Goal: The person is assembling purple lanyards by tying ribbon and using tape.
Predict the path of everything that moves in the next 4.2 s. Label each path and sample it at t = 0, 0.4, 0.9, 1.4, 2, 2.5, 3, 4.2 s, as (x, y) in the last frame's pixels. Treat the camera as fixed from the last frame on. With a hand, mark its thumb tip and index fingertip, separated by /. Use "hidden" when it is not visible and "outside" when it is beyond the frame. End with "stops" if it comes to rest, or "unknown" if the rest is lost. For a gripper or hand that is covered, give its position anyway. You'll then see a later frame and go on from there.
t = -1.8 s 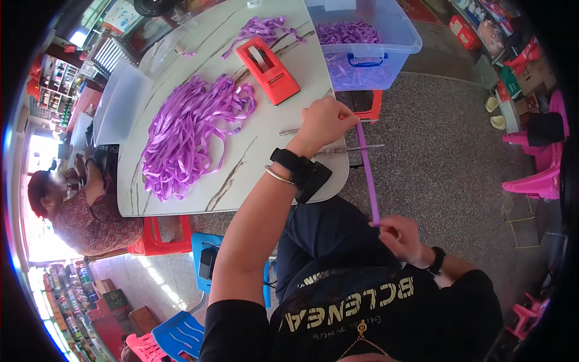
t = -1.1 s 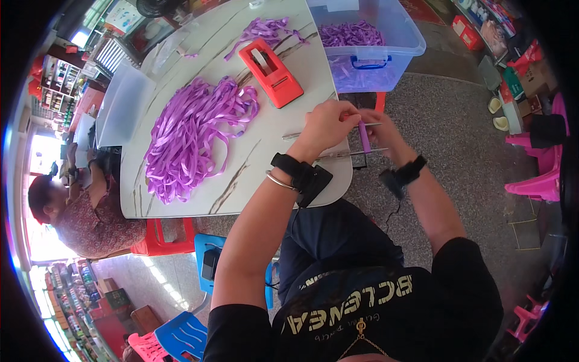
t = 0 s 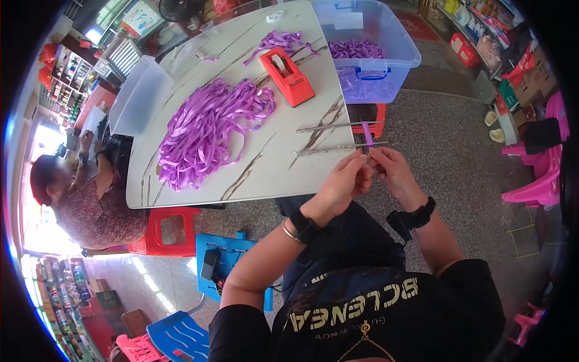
purple ribbon lanyard: (367, 135) (369, 137) (369, 138) (369, 145) (371, 150) (373, 144) (370, 142) (369, 136)
piece of clear tape: hidden hidden hidden (297, 86) (315, 97) (362, 133) (368, 133) (377, 136)
left hand: (363, 155)/(370, 163) (366, 153)/(368, 154) (366, 160)/(367, 155) (367, 159)/(366, 154) (367, 160)/(367, 154) (366, 159)/(369, 152) (365, 158)/(371, 152) (375, 156)/(380, 151)
right hand: (375, 150)/(370, 157) (381, 141)/(381, 155) (290, 74)/(296, 78) (297, 88)/(301, 92) (318, 94)/(327, 96) (363, 133)/(372, 135) (372, 133)/(380, 135) (388, 140)/(394, 137)

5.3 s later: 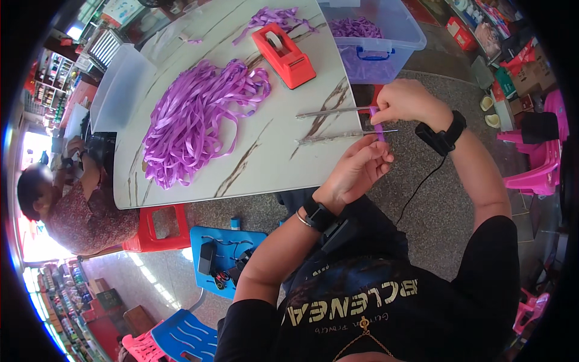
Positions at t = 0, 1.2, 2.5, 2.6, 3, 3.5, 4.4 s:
right hand: (379, 119)/(395, 115) (378, 117)/(375, 124) (363, 128)/(357, 125) (364, 130)/(360, 124) (364, 125)/(357, 122) (379, 118)/(377, 125) (368, 131)/(353, 128)

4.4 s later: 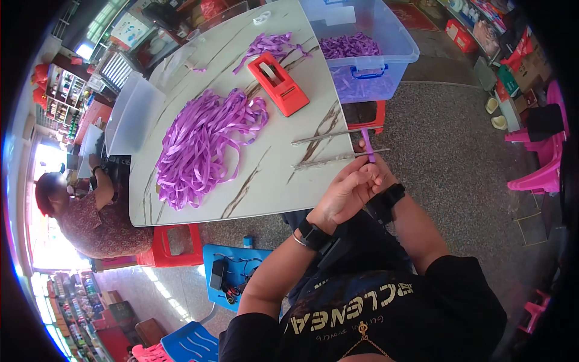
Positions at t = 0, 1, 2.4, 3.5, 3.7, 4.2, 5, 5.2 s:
purple ribbon lanyard: (368, 146) (412, 183) (319, 173) (291, 37) (276, 9) (271, 23) hidden hidden
left hand: (367, 175)/(378, 158) (391, 195)/(398, 153) (305, 190)/(303, 180) (290, 195)/(291, 188) (296, 200)/(295, 193) stops
right hand: (365, 151)/(350, 149) (409, 177)/(391, 163) (329, 171)/(323, 159) (299, 39)/(301, 36) (276, 9)/(279, 6) (271, 23)/(275, 17) (265, 139)/(261, 133) (261, 130)/(259, 125)

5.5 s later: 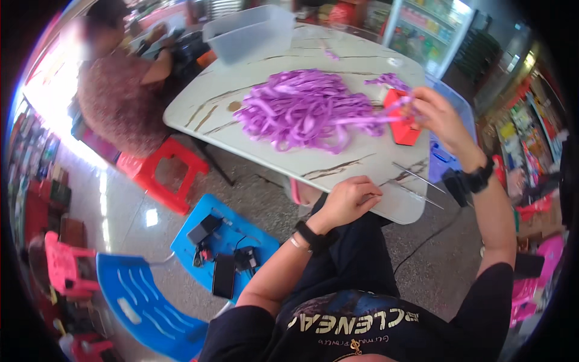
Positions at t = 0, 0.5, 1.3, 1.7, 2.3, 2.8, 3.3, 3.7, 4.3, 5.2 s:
purple ribbon lanyard: (375, 119) (401, 160) (425, 271) (433, 243) (430, 235) (426, 227) (429, 242) (429, 241) (423, 229) (409, 244)
left hand: (376, 200)/(377, 195) (373, 170)/(368, 155) (455, 262)/(458, 248) (434, 241)/(437, 236) (429, 218)/(428, 222) (343, 95)/(330, 68) (435, 221)/(433, 223) (435, 220)/(433, 224) (434, 179)/(437, 190) (409, 192)/(406, 207)
right hand: (415, 104)/(407, 102) (466, 148)/(458, 146) (466, 241)/(462, 232) (449, 221)/(441, 216) (441, 221)/(437, 215) (438, 212)/(444, 203) (439, 218)/(442, 210) (444, 232)/(444, 228) (408, 275)/(403, 273) (425, 266)/(423, 262)

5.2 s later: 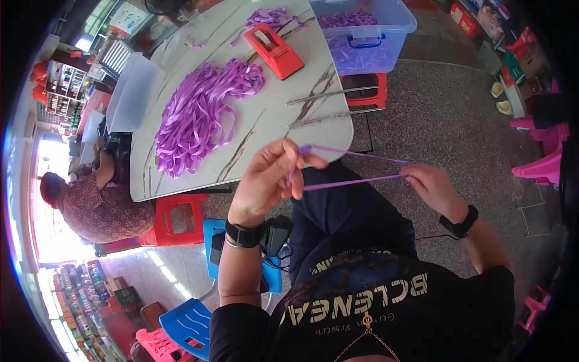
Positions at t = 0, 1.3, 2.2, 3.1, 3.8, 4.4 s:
purple ribbon lanyard: (353, 179) (358, 177) (358, 202) (388, 181) (382, 111) (363, 117)
left hand: (281, 143)/(293, 159) (289, 207)/(294, 210) (349, 180)/(349, 192) (383, 147)/(385, 155) (351, 85)/(351, 82) (362, 92)/(357, 93)
right hand: (410, 180)/(407, 175) (420, 158)/(414, 136) (365, 178)/(360, 190) (402, 147)/(402, 160) (380, 99)/(374, 102) (368, 108)/(363, 107)

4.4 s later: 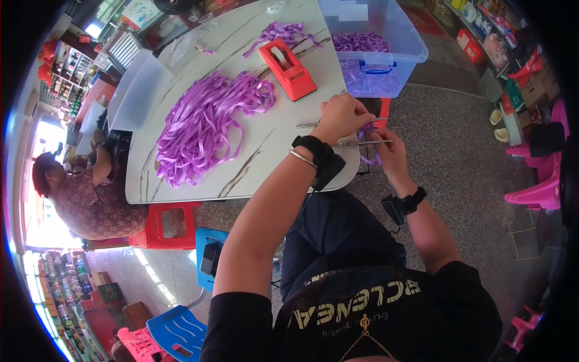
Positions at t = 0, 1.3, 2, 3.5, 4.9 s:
purple ribbon lanyard: (367, 145) (381, 191) (371, 82) (369, 125) (371, 133)
left hand: (370, 120)/(365, 121) (368, 113)/(361, 112) (367, 120)/(362, 120) (360, 109)/(356, 113) (370, 154)/(375, 156)
right hand: (374, 136)/(369, 135) (387, 272)/(379, 267) (371, 20)/(355, 21) (371, 98)/(361, 103) (376, 148)/(375, 154)

